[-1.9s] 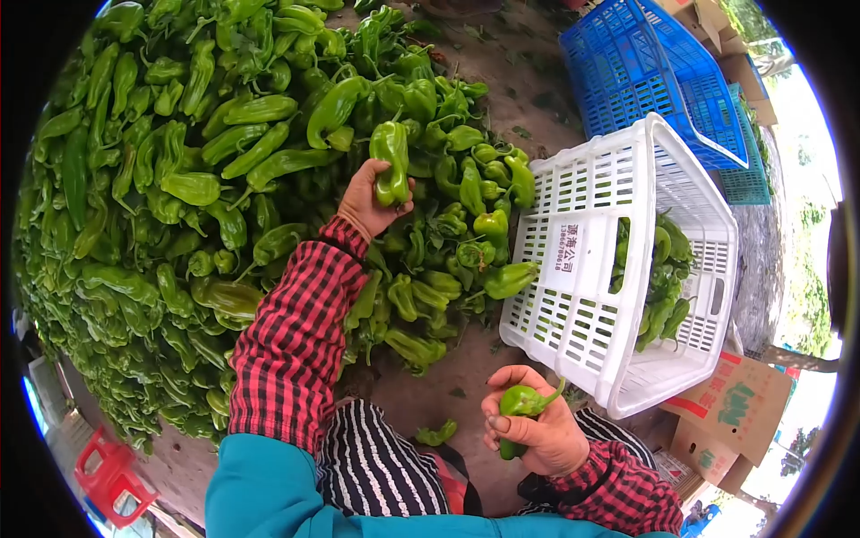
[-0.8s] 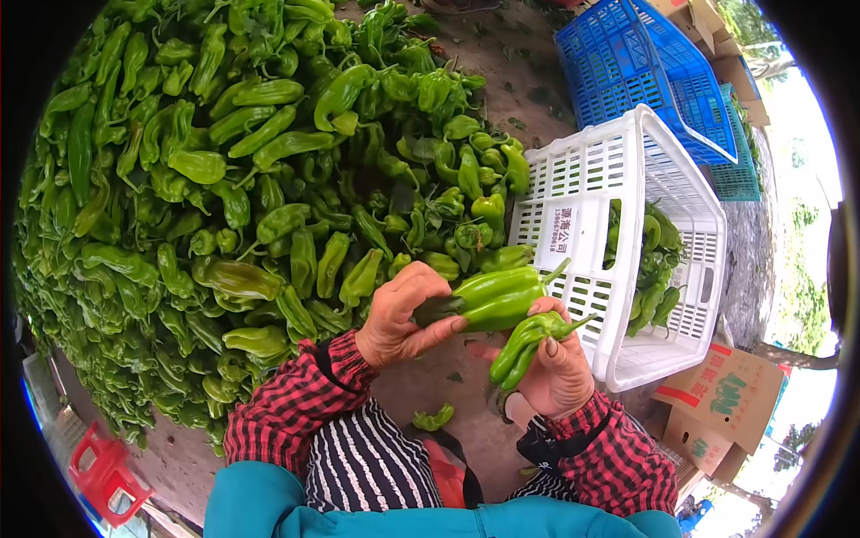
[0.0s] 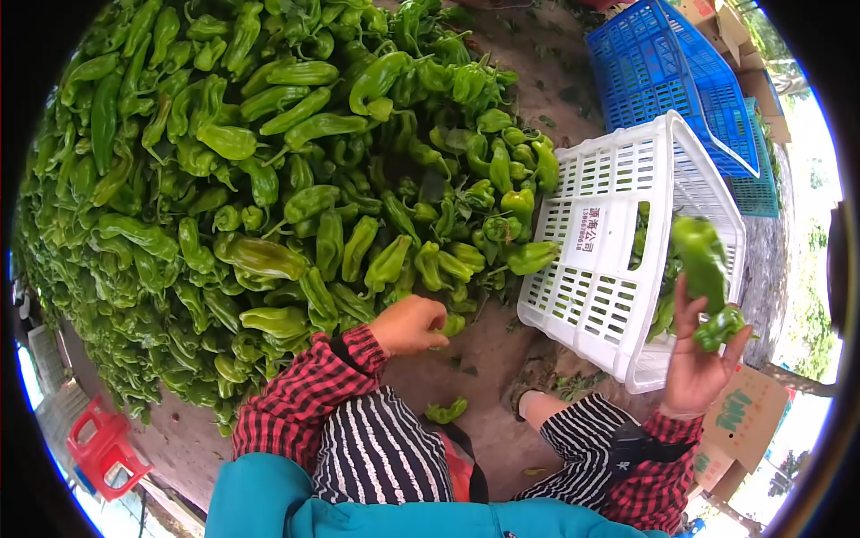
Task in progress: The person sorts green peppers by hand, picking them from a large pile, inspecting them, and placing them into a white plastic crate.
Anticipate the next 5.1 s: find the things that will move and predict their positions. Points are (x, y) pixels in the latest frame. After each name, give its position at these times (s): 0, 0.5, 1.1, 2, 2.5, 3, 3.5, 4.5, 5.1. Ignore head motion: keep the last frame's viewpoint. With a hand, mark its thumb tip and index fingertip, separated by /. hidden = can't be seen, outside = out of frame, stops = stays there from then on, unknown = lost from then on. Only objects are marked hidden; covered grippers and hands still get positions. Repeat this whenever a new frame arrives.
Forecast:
small wrinkled green pepper: (720, 327) (655, 344) (513, 382) (674, 344) (647, 345) (677, 342) (674, 345) stops
long slender green pepper: (399, 218) (456, 271) (524, 337) (664, 324) (642, 316) (676, 319) (675, 323) stops
pair of light green peppers: hidden hidden hidden hidden hidden (488, 198) (488, 198) (506, 199) (482, 229)
tapered green pepper: (388, 262) (388, 262) (388, 262) (464, 209) hidden hidden hidden hidden hidden
left hand: (441, 345)/(442, 323) (393, 223)/(409, 217) (513, 343)/(527, 333) (458, 252)/(438, 210) (468, 257)/(491, 227) (427, 178)/(429, 170) (447, 257)/(449, 235) (481, 205)/(486, 181) (458, 223)/(500, 221)
right hand: (746, 328)/(726, 283) (683, 319)/(649, 289) (503, 401)/(502, 365) (673, 339)/(673, 281) (636, 341)/(648, 288) (672, 336)/(680, 293) (664, 342)/(686, 296) (666, 340)/(686, 298) (651, 342)/(675, 297)

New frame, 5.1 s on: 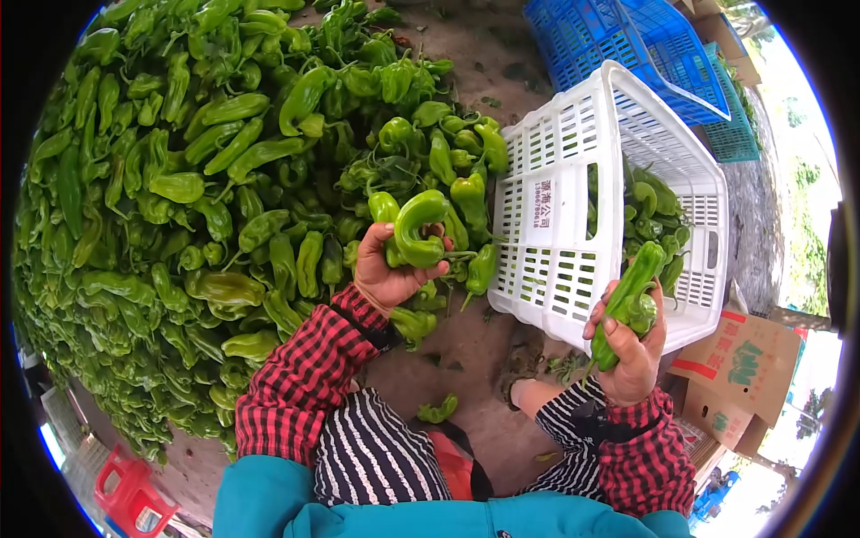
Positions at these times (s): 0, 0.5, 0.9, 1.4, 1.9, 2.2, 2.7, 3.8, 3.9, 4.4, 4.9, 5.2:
small wrinkled green pepper: (637, 315) (617, 324) (692, 292) hidden hidden hidden hidden hidden hidden hidden hidden hidden
long slender green pepper: (628, 296) (599, 291) (671, 277) hidden hidden hidden hidden hidden hidden hidden hidden hidden
pair of light green peppers: (410, 226) (450, 244) (456, 252) (530, 315) hidden hidden hidden hidden hidden hidden hidden hidden
large curved green pepper: (304, 98) (304, 98) (304, 98) (304, 98) (304, 98) (304, 98) (472, 204) hidden hidden hidden hidden hidden
green pepper with leafy stem: (469, 199) (469, 199) (469, 199) (469, 199) (469, 199) (469, 199) (469, 199) (469, 199) (469, 199) (487, 211) (426, 238) (473, 240)
left hand: (384, 225)/(430, 215) (464, 280)/(479, 253) (473, 285)/(479, 254) (529, 356)/(533, 297) (354, 194)/(346, 182) (314, 150)/(292, 139) (432, 232)/(439, 208) (421, 344)/(420, 322) (414, 351)/(415, 330) (251, 279)/(233, 262) unknown
right hand: (611, 319)/(639, 262) (622, 324)/(600, 256) (716, 277)/(678, 245) (485, 381)/(528, 284) (647, 276)/(697, 236) (554, 325)/(581, 256) (554, 339)/(626, 235) (525, 132)/(524, 110) (467, 181)/(494, 157) (479, 210)/(490, 205) (419, 256)/(426, 250) (497, 232)/(452, 227)

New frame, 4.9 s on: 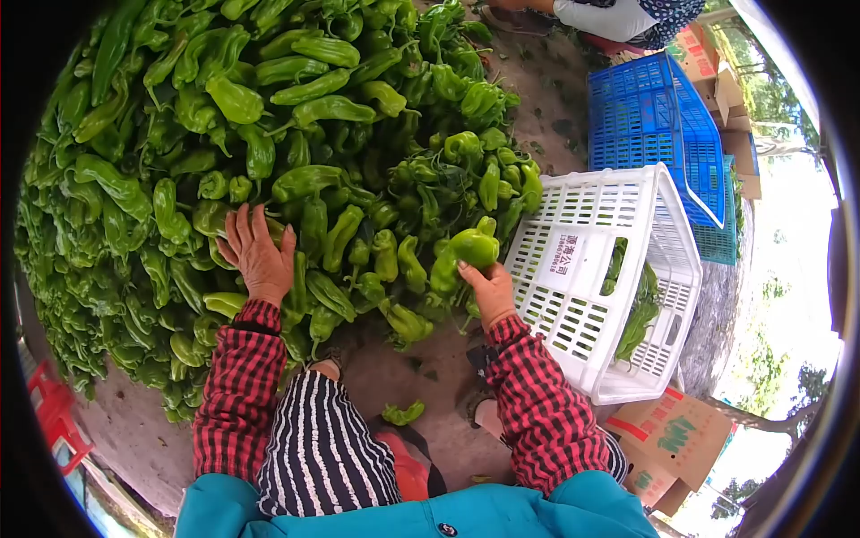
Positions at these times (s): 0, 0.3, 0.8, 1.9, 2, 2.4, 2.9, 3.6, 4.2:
green pepper with leafy stem: (470, 252) (557, 273) (533, 309) hidden hidden hidden hidden hidden hidden
large brownish green pepper: (242, 225) (242, 225) (242, 225) (242, 225) (242, 225) (257, 238) (480, 330) hidden hidden
right hand: (459, 266)/(459, 262) (566, 271)/(535, 256) (553, 304)/(512, 284) (593, 351)/(555, 331) (561, 386)/(525, 371) (514, 393)/(495, 382) (471, 410)/(471, 347) (648, 309)/(622, 289) (489, 401)/(476, 391)

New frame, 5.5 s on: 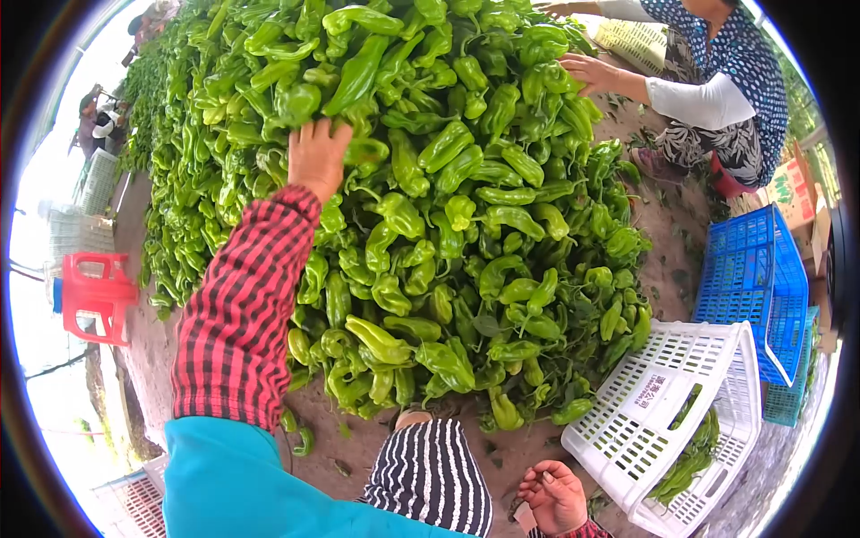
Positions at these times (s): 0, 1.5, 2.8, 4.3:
handful of green peppers: hidden (516, 394) (792, 304) hidden
left hand: (333, 152)/(342, 134) (438, 347)/(428, 333) (357, 168)/(358, 144) (512, 274)/(520, 247)
right hand: (548, 475)/(542, 464) (521, 428)/(502, 370) (806, 360)/(801, 361) (568, 480)/(560, 451)

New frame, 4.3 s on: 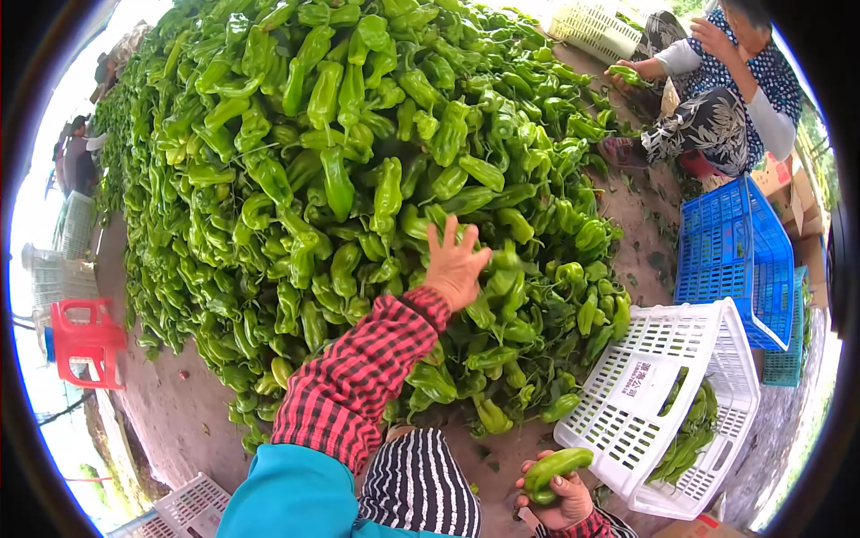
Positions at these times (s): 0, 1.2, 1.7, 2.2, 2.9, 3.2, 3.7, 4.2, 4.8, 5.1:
short curled green pepper: (554, 471) (556, 484) (553, 487) (566, 479) (636, 494) hidden hidden hidden hidden hidden
long light green pepper: (388, 192) (382, 220) (384, 222) (501, 316) (442, 343) (381, 395) (671, 448) (688, 417) (652, 482) (652, 482)
long dark green pepper: (336, 182) (336, 182) (362, 196) (543, 341) (480, 352) (436, 389) (627, 469) (660, 439) (640, 441) (640, 441)
left hand: (476, 283)/(482, 255) (392, 251)/(369, 217) (384, 253)/(377, 212) (505, 347)/(549, 320) (470, 416)/(513, 348) (394, 514)/(458, 436) (729, 535)/(738, 508) (745, 466)/(740, 470) (649, 534)/(658, 519) (669, 499)/(676, 487)
right hand: (554, 481)/(543, 452) (559, 483)/(554, 465) (553, 485)/(542, 467) (561, 483)/(559, 457) (637, 492)/(626, 476) (798, 406)/(789, 390) (510, 508)/(502, 496) (530, 477)/(532, 471) (530, 484)/(521, 464) (509, 476)/(514, 457)

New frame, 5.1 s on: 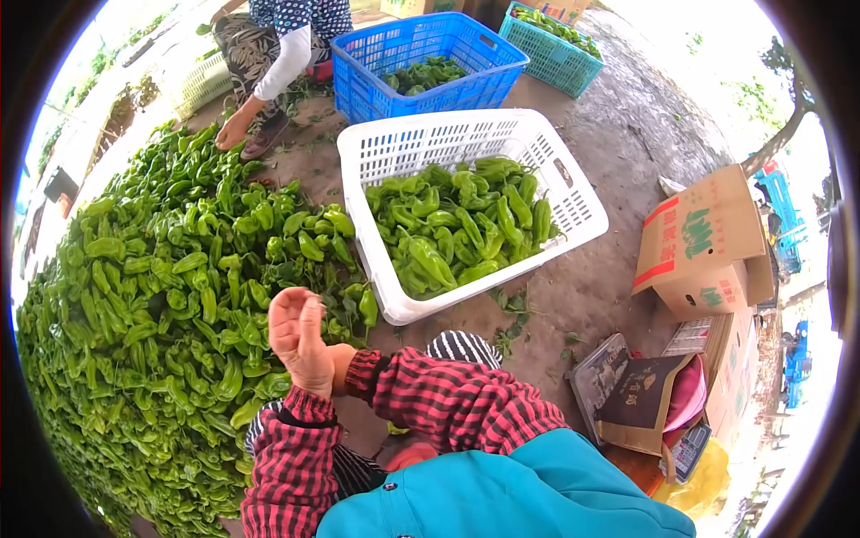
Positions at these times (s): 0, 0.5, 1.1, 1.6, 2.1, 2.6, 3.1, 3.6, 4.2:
white plastic crate: (466, 211) (466, 211) (466, 211) (466, 211) (466, 211) (466, 211) (471, 206) (453, 203) (441, 218)
long light green pepper: (477, 272) (477, 272) (482, 271) (461, 215) (401, 172) hidden hidden hidden hidden
left hand: (311, 300)/(305, 290) (364, 351)/(356, 337) (375, 354)/(368, 339) (375, 356)/(369, 345) (369, 364)/(361, 353) (361, 346)/(354, 336) (343, 327)/(333, 313) (208, 317)/(200, 308) (164, 436)/(160, 419)
right hand: (308, 384)/(306, 371) (503, 258)/(488, 247) (480, 259)/(480, 243) (505, 236)/(498, 198) (468, 149)/(461, 149) (401, 255)/(417, 235) (396, 305)/(416, 295) (400, 306)/(423, 294) (395, 308)/(411, 295)

